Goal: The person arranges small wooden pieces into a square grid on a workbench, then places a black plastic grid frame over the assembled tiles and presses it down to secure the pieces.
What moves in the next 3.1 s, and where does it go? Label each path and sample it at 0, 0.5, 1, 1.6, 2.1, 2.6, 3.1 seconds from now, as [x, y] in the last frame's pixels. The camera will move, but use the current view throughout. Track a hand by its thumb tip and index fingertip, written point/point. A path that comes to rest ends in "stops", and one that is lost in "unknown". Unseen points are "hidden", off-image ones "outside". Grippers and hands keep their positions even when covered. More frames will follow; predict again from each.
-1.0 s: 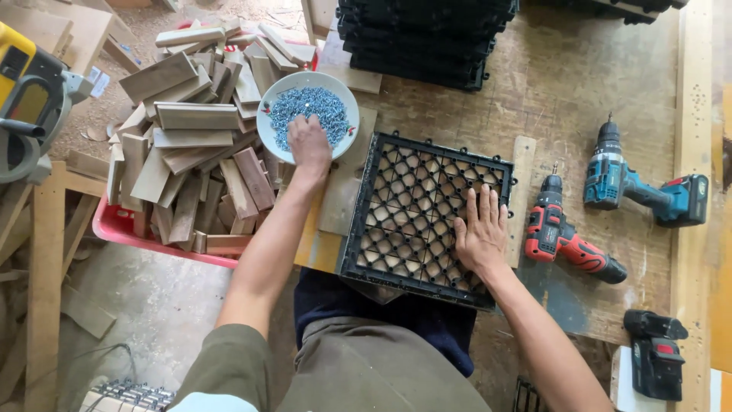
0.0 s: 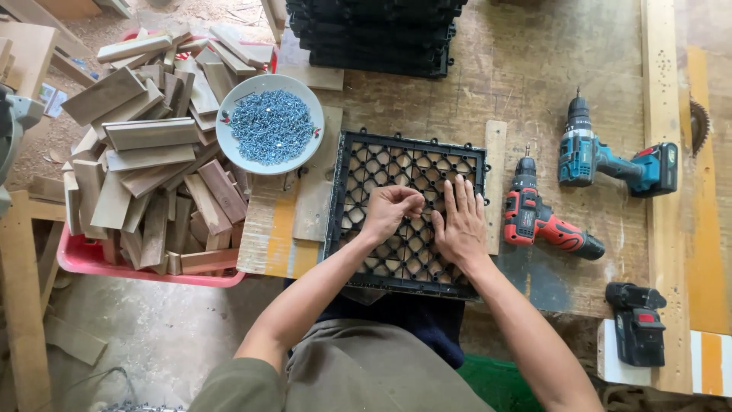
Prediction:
red and black cordless drill: [540, 221] [540, 221] [540, 197] [501, 198] [503, 196] [514, 167] [462, 120]
small metal screw: hidden hidden [416, 191] [410, 179] [413, 186] [411, 171] hidden
left hand: [422, 196]/[422, 196] [416, 194]/[418, 197] [407, 185]/[415, 185] [403, 178]/[409, 178] [405, 182]/[412, 183] [400, 186]/[399, 186] [437, 210]/[417, 172]
right hand: [432, 214]/[446, 184] [540, 234]/[557, 184] [535, 220]/[549, 177] [484, 220]/[484, 209] [491, 216]/[484, 203] [504, 197]/[501, 182] [467, 144]/[455, 126]

